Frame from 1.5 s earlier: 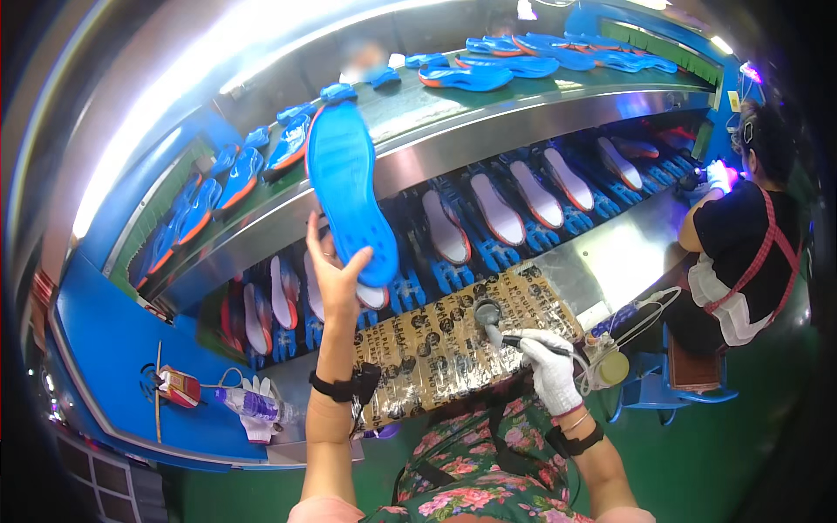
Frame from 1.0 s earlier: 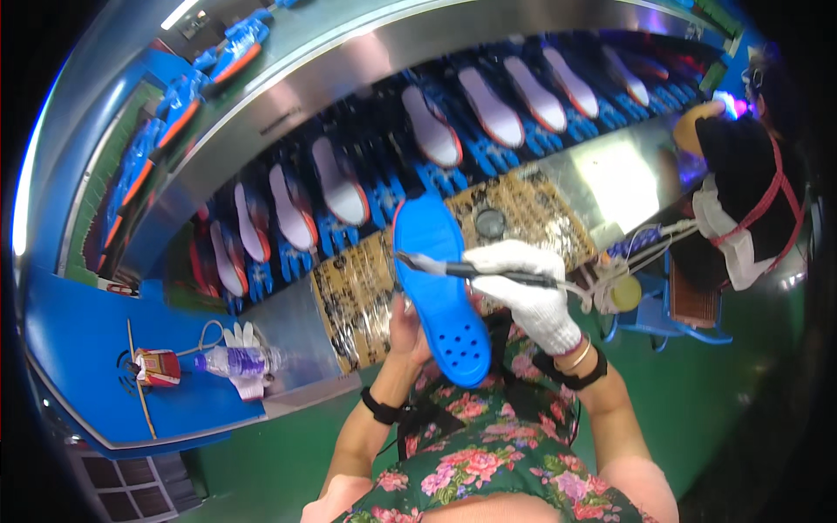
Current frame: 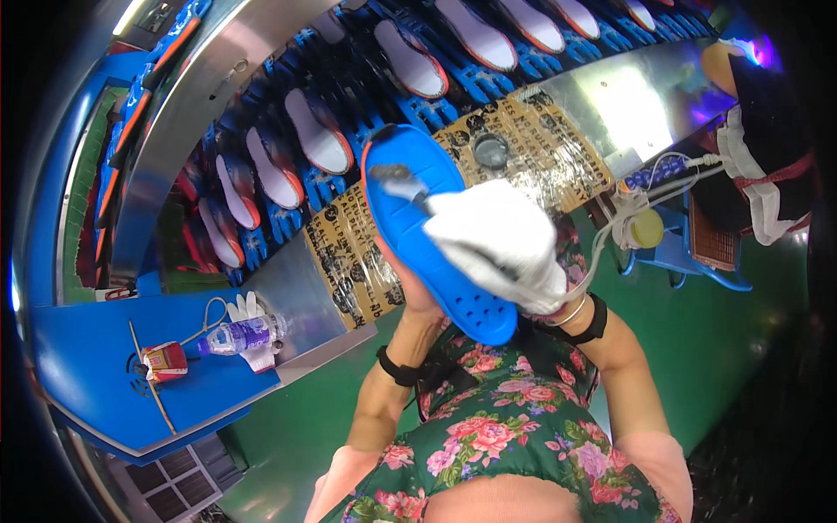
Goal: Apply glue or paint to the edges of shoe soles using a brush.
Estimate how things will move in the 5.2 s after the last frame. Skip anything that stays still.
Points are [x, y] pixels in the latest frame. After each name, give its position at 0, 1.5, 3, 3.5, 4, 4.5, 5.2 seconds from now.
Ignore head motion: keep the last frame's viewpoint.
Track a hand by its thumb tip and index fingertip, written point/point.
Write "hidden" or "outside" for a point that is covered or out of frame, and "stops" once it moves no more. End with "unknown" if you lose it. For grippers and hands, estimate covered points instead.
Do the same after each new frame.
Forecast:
glue brush with feed tube: [445, 212] [450, 304] [478, 235] [491, 255] [475, 214] [453, 245] [447, 263]
blue shoe sole with orange edge: [432, 238] [375, 223] [425, 230] [430, 221] [431, 218] [438, 230] [392, 201]
left hand: [372, 238]/[422, 198] [324, 237]/[407, 211] [391, 219]/[435, 212] [376, 235]/[427, 215] [388, 241]/[448, 207] [412, 251]/[454, 223] [366, 221]/[428, 179]
right hand: [451, 239]/[437, 222] [450, 317]/[443, 306] [479, 245]/[475, 229] [478, 267]/[473, 249] [478, 235]/[478, 219] [455, 254]/[441, 238] [446, 265]/[438, 252]

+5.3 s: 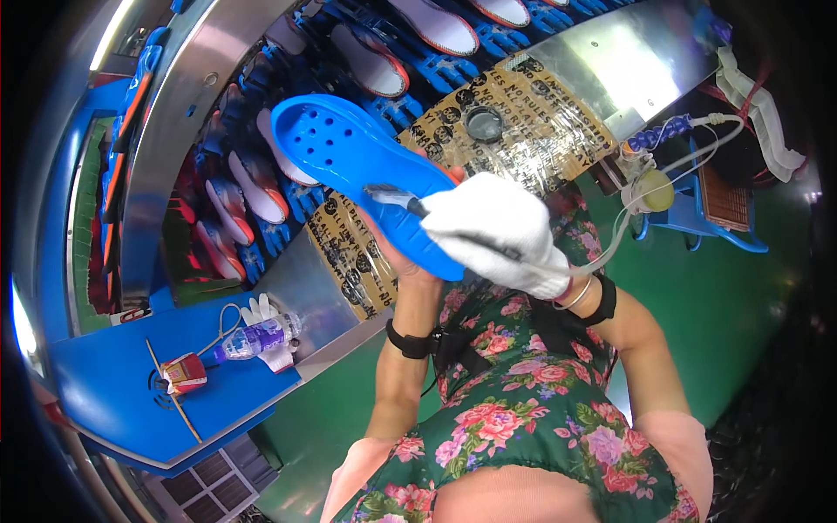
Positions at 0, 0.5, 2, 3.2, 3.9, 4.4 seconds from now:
glue brush with feed tube: [438, 217] [446, 287] [452, 284] [551, 177] [517, 170] [537, 165]
blue shoe sole with orange edge: [375, 186] [365, 186] [395, 167] [177, 126] hidden hidden
left hand: [347, 211]/[404, 156] [331, 215]/[391, 152] [334, 191]/[420, 150] [163, 278]/[289, 83] unknown
right hand: [443, 241]/[432, 226] [454, 303]/[443, 294] [468, 302]/[461, 289] [563, 184]/[554, 164] [517, 174]/[511, 162] [538, 169]/[532, 156]

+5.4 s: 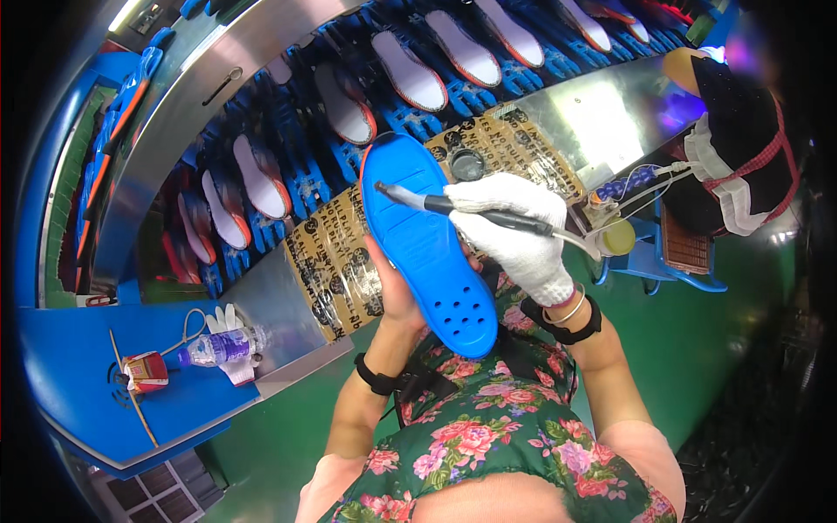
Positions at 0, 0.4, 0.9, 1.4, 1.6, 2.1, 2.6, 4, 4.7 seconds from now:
glue brush with feed tube: [460, 209] [428, 241] [432, 235] [428, 264] [433, 269] [431, 299] [447, 302] [458, 247] [454, 238]
blue shoe sole with orange edge: [426, 246] [431, 250] [406, 244] [396, 246] [389, 245] [371, 226] [361, 228] [363, 208] [416, 259]
left hand: [356, 241]/[445, 215] [371, 250]/[417, 216] [345, 248]/[399, 209] [338, 247]/[392, 215] [330, 253]/[388, 225] [315, 243]/[398, 221] [304, 236]/[372, 217] [335, 213]/[357, 188] [375, 282]/[441, 251]
right hand: [459, 223]/[456, 196] [423, 261]/[410, 245] [439, 252]/[430, 232] [433, 288]/[420, 277] [444, 287]/[439, 272] [430, 317]/[419, 310] [439, 315]/[438, 308] [465, 247]/[456, 235] [459, 247]/[453, 224]

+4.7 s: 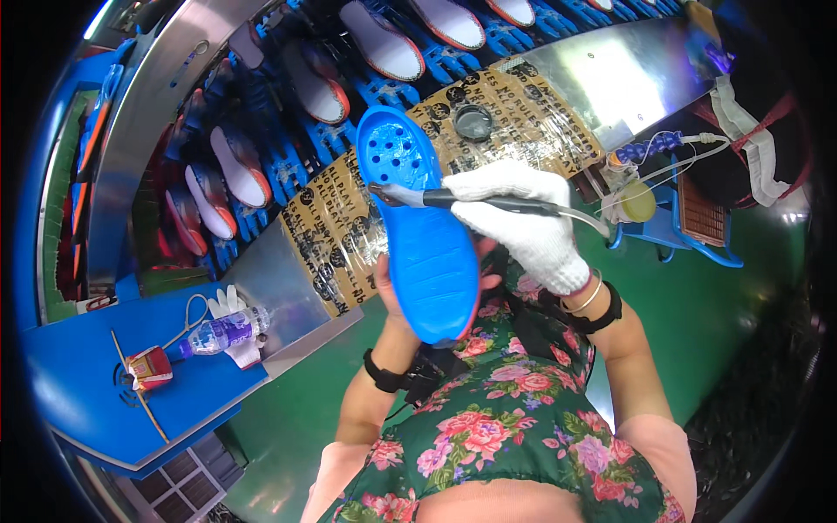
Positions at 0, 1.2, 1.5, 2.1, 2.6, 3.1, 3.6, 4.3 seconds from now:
glue brush with feed tube: [460, 200] [431, 222] [435, 242] [440, 251] [445, 276] [455, 251] [447, 279] [429, 289]
blue shoe sole with orange edge: [418, 225] [388, 187] [370, 178] [359, 172] [374, 156] [400, 162] [426, 171] [418, 164]
left hand: [375, 251]/[447, 214] [355, 214]/[403, 167] [334, 205]/[401, 149] [317, 199]/[403, 143] [322, 187]/[402, 133] [336, 182]/[434, 154] [354, 172]/[443, 172] [346, 167]/[436, 164]
right hand: [466, 211]/[459, 185] [436, 243]/[428, 228] [436, 260]/[422, 249] [445, 280]/[435, 271] [452, 285]/[448, 272] [461, 278]/[456, 264] [469, 315]/[447, 306] [447, 308]/[440, 301]

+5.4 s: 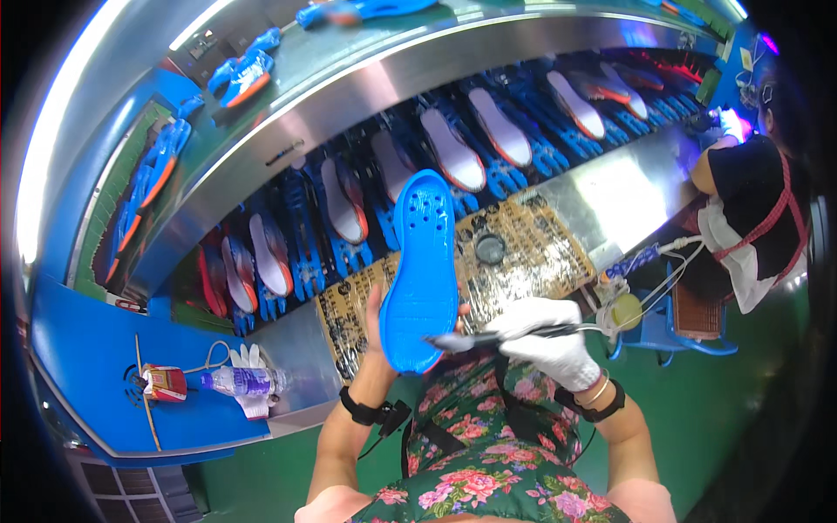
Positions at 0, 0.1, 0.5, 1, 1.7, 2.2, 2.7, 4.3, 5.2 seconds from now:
glue brush with feed tube: [494, 337] [530, 307] [525, 299] [515, 312] [516, 300] [532, 298] [537, 276] [461, 307] [470, 325]
blue shoe sole with orange edge: [421, 272] [409, 263] [306, 23] [320, 33] [321, 28] [321, 28] [321, 28] hidden hidden
blue shoe sole with orange edge: [379, 7] [379, 7] [379, 7] [379, 7] [380, 8] [377, 17] [448, 305] [437, 306] [418, 296]
left hand: [370, 282]/[444, 273] [347, 296]/[435, 258] [240, 80]/[337, 42] [366, 45]/[269, 19] [439, 21]/[389, 0] [335, 43]/[333, 26] [442, 322]/[463, 294] [393, 302]/[438, 282] [369, 294]/[448, 292]
right hand: [506, 346]/[504, 332] [546, 319]/[542, 302] [528, 306]/[524, 291] [517, 315]/[513, 304] [511, 305]/[508, 293] [532, 302]/[530, 290] [539, 287]/[535, 266] [463, 329]/[453, 314] [474, 344]/[470, 328]

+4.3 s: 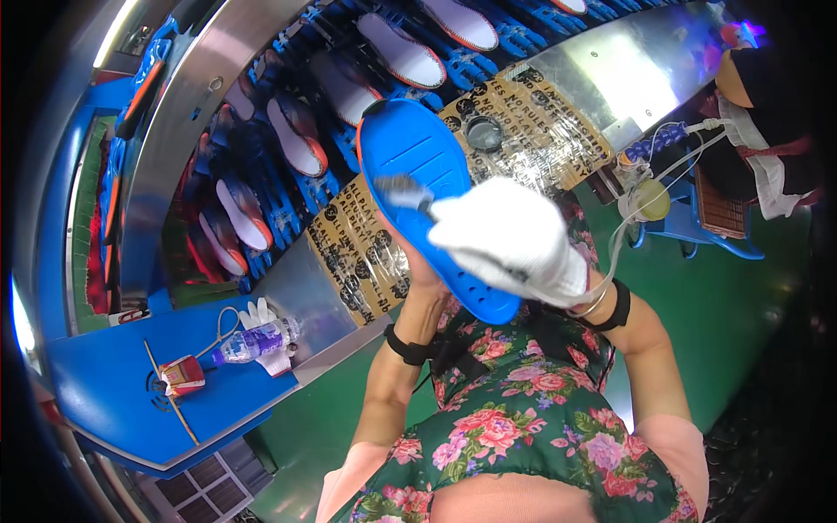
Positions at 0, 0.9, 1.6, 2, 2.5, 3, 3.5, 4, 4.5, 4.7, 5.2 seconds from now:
glue brush with feed tube: [447, 220] [466, 239] [465, 269] [468, 292] [470, 316] [485, 221] [466, 217] [451, 179] [455, 196] [442, 239] [460, 225]
blue shoe sole with orange edge: [432, 213] [408, 207] [385, 197] [395, 195] [433, 207] [381, 184] [428, 250] [443, 226] [430, 220] [411, 209] [392, 203]
left hand: [378, 221]/[428, 185] [349, 219]/[439, 197] [330, 216]/[403, 183] [328, 197]/[413, 168] [360, 181]/[450, 183] [357, 187]/[392, 159] [383, 273]/[440, 238] [395, 260]/[468, 217] [398, 249]/[445, 216] [380, 230]/[437, 186] [364, 217]/[429, 171]
right hand: [457, 246]/[438, 231] [475, 261]/[465, 243] [468, 281]/[462, 273] [470, 307]/[455, 301] [479, 329]/[469, 327] [491, 222]/[481, 210] [477, 222]/[466, 205] [465, 206]/[448, 184] [467, 219]/[458, 203] [457, 257]/[447, 241] [465, 247]/[459, 235]

